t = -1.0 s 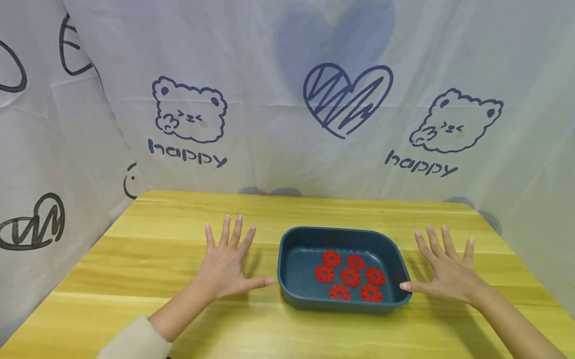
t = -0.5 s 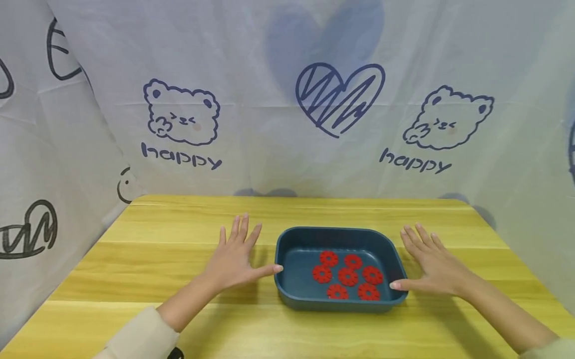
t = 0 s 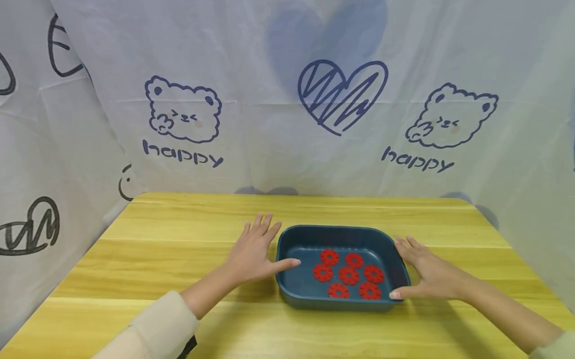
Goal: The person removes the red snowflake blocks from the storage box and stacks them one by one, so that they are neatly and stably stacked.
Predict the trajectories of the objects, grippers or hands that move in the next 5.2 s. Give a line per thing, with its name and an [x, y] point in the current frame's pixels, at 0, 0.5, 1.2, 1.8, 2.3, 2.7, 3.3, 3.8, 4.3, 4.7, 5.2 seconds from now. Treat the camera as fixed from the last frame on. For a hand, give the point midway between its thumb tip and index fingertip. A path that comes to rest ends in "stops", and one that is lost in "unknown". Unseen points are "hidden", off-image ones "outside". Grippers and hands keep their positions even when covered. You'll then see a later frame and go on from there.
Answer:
red snowflake block: [323, 272] [323, 272] [323, 272] [323, 272] [323, 272] [323, 272] [326, 266] [320, 258] [304, 254] [290, 250] [274, 251]
left hand: [287, 238] [311, 245] [316, 263] [316, 266] [314, 268] [313, 270] [318, 261] [313, 255] [297, 252] [285, 248] [268, 251]

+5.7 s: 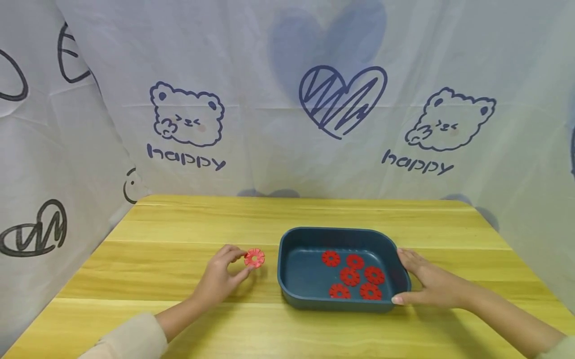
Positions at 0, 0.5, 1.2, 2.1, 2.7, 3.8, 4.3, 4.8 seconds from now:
red snowflake block: [254, 258] [245, 269] [241, 270] stops
left hand: [251, 258] [243, 267] [239, 269] [238, 270] [247, 252] [298, 236] [321, 234] [330, 236]

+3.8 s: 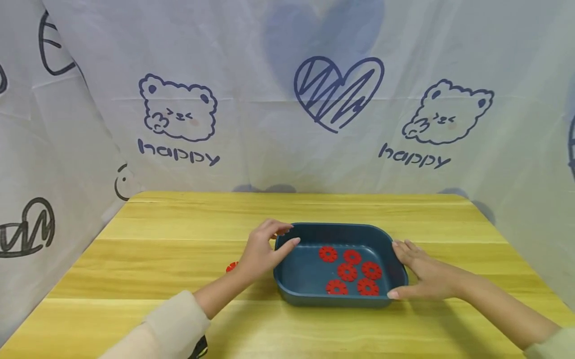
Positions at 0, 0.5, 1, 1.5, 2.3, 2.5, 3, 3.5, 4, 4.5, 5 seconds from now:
red snowflake block: [328, 254] [328, 254] [328, 254] [328, 254] [329, 256] [329, 258] [328, 255] [321, 255] [306, 252] [287, 252] [263, 254]
left hand: [294, 233] [317, 231] [327, 232] [324, 248] [320, 259] [319, 260] [321, 251] [314, 251] [299, 251] [282, 252] [259, 254]

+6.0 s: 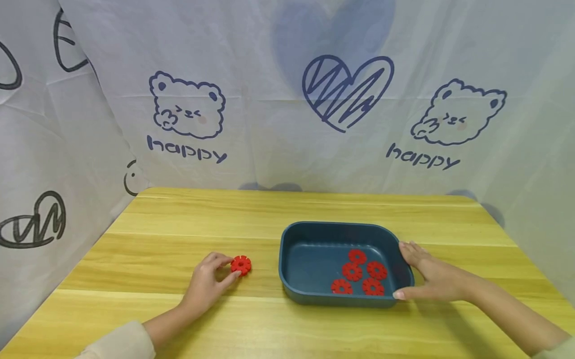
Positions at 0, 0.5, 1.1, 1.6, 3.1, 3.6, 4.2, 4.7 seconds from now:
left hand: [238, 263] [238, 265] [238, 264] [239, 265] [276, 243] [301, 254] [337, 260] [340, 279]

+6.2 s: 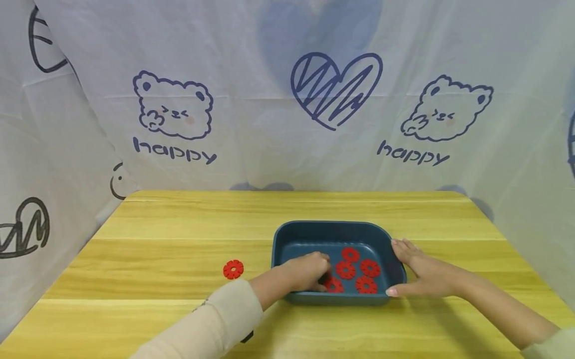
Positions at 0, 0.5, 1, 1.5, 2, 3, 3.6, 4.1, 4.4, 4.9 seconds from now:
red snowflake block: [333, 286] [335, 271] [323, 269] [314, 272] [295, 262] [244, 256] [232, 266] stops
left hand: [324, 281] [325, 267] [316, 265] [306, 268] [289, 259] [241, 256] [229, 266] stops

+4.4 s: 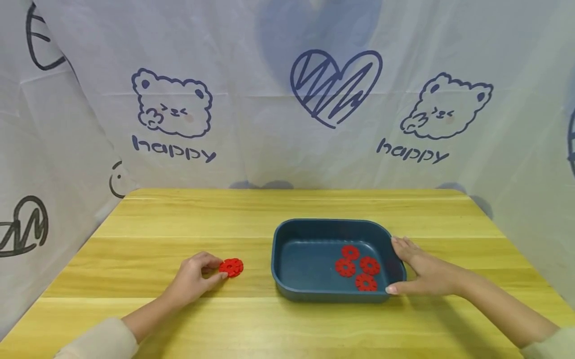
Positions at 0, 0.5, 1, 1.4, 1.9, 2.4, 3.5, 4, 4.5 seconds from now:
left hand: [228, 266] [229, 263] [228, 263] [229, 264] [230, 262] [229, 262] [255, 225] [287, 226] [321, 237]

